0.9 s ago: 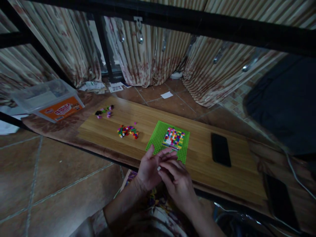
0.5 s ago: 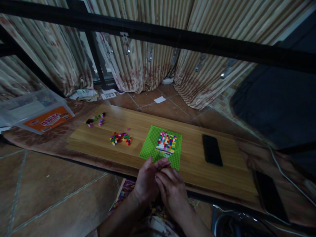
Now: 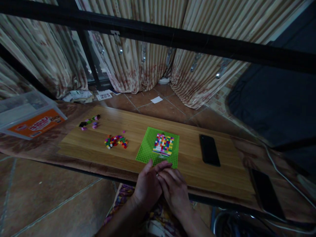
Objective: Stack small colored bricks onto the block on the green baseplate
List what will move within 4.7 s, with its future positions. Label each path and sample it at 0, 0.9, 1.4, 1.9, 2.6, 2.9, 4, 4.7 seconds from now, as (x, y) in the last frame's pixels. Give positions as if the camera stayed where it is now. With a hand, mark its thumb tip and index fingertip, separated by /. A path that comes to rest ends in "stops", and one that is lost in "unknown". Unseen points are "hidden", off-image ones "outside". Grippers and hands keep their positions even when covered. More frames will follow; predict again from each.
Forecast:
small white brick: (157, 175) (171, 144) (171, 143) hidden hidden hidden hidden hidden
left hand: (153, 160)/(166, 163) (150, 163)/(158, 165) (149, 162)/(157, 165) (148, 163)/(156, 165) (147, 164)/(153, 164) (143, 164)/(148, 164) (116, 147)/(116, 137) (114, 148)/(116, 139)
right hand: (161, 178)/(157, 175) (174, 144)/(171, 144) (172, 143)/(170, 144) (171, 143)/(173, 141) (169, 142)/(169, 138) (170, 142)/(170, 138) (120, 147)/(118, 137) (123, 145)/(117, 139)

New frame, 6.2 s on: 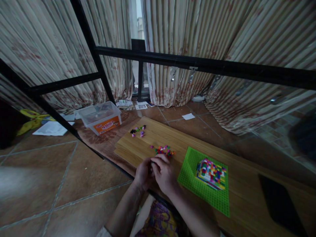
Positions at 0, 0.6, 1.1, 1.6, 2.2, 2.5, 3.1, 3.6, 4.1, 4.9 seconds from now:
handful of small colored bricks: (163, 151) (145, 168) hidden hidden (152, 163) (155, 161) (155, 161) (160, 160) (156, 164) (151, 170)
left hand: (153, 158)/(153, 163) (144, 163)/(145, 165) (149, 158)/(150, 160) (151, 157)/(152, 158) (152, 157)/(153, 157) (155, 156)/(156, 155) (156, 155)/(156, 155) (160, 152)/(163, 150) (156, 158)/(159, 154) (149, 162)/(152, 160)
right hand: (154, 164)/(148, 160) (154, 154)/(158, 144) (156, 151)/(156, 151) (154, 152)/(156, 151) (161, 149)/(162, 149) (163, 149)/(163, 149) (165, 143)/(164, 146) (165, 150)/(163, 157) (151, 154)/(150, 156) (166, 151)/(167, 153)

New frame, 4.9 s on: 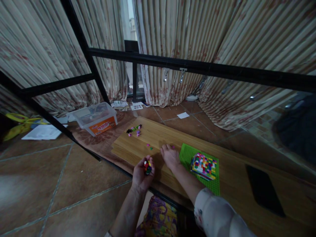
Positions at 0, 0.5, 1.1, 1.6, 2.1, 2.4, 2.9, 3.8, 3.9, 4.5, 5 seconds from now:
handful of small colored bricks: (148, 167) (153, 165) (152, 159) (148, 165) (146, 171) (147, 168) (144, 166) (147, 169) (151, 169) (172, 164) (186, 164)
small pink brick: (149, 145) (149, 145) (149, 145) (149, 145) (149, 145) (149, 145) (149, 145) (147, 159) (152, 158) (216, 174) (237, 177)
left hand: (146, 159)/(148, 157) (152, 157)/(153, 155) (151, 154)/(153, 154) (145, 158)/(148, 155) (144, 163)/(147, 161) (144, 160)/(147, 157) (142, 159)/(143, 158) (148, 160)/(150, 157) (151, 160)/(153, 157) (173, 156)/(176, 157) (186, 156)/(190, 157)
right hand: (162, 148)/(163, 150) (166, 141)/(166, 146) (148, 152)/(148, 156) (168, 150)/(169, 150) (168, 157)/(164, 159) (160, 156)/(158, 157) (150, 151)/(147, 151) (150, 162)/(145, 161) (154, 161)/(151, 160) (222, 178)/(219, 172) (239, 177)/(237, 173)

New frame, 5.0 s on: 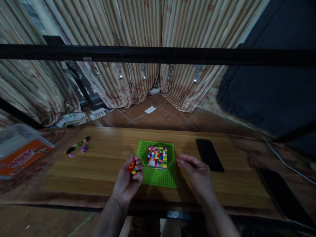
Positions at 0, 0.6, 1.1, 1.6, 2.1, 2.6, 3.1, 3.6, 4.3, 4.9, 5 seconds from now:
handful of small colored bricks: (133, 169) (129, 159) (137, 157) (141, 157) (141, 158) (142, 158) (142, 159) (138, 157) (134, 154) (135, 155) (136, 156)
small pink brick: (180, 161) (172, 152) (174, 153) (166, 152) hidden hidden hidden hidden hidden hidden hidden
left hand: (134, 159)/(136, 160) (132, 151)/(132, 152) (139, 149)/(140, 150) (143, 150)/(143, 150) (143, 150)/(143, 151) (143, 151)/(144, 151) (143, 151)/(144, 152) (139, 149)/(139, 149) (131, 145)/(135, 141) (132, 146)/(136, 142) (133, 147)/(136, 144)
right hand: (181, 160)/(181, 156) (170, 153)/(172, 149) (173, 157)/(174, 153) (168, 156)/(166, 152) (168, 154)/(173, 148) (168, 154)/(172, 148) (166, 152)/(171, 146) (172, 147)/(174, 144) (139, 161)/(139, 158) (143, 157)/(142, 156) (144, 155)/(143, 154)

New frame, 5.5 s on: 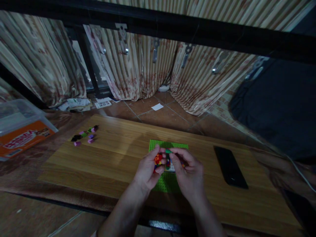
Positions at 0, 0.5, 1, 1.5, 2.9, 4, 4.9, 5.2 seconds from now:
handful of small colored bricks: (159, 160) (162, 162) (160, 161) (157, 158) (157, 160) (160, 163) (162, 166) (163, 167)
small green brick: (168, 151) (166, 152) (167, 152) hidden (168, 158) hidden hidden hidden
small green brick: hidden hidden (162, 152) (160, 149) (161, 151) (163, 154) (169, 156) (170, 157)
left hand: (161, 146)/(164, 151) (167, 149)/(165, 157) (164, 150)/(163, 156) (161, 149)/(161, 152) (160, 150)/(162, 153) (164, 152)/(164, 156) (170, 152)/(170, 159) (170, 152)/(170, 160)
right hand: (172, 156)/(169, 152) (169, 155)/(165, 151) (171, 154)/(168, 152) (196, 149)/(195, 146) (172, 160)/(171, 158) (170, 157)/(176, 150) (173, 156)/(168, 153) (172, 159)/(170, 155)

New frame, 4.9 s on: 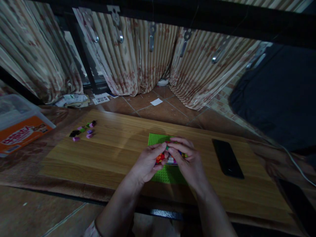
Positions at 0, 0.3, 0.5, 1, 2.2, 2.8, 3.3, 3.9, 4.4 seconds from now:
handful of small colored bricks: (160, 158) (161, 159) (161, 159) (153, 152) (156, 154) (158, 155) (157, 156) (150, 149) (154, 153)
left hand: (168, 144)/(168, 152) (168, 144)/(168, 153) (168, 144)/(169, 153) (159, 140)/(159, 145) (160, 142)/(162, 147) (162, 144)/(164, 149) (160, 144)/(163, 148) (148, 138)/(153, 137) (153, 141)/(158, 139)
right hand: (171, 148)/(166, 145) (169, 151)/(168, 148) (169, 151)/(167, 147) (174, 152)/(173, 151) (174, 153)/(172, 152) (172, 150)/(173, 148) (171, 150)/(174, 145) (160, 155)/(156, 151) (164, 151)/(159, 151)

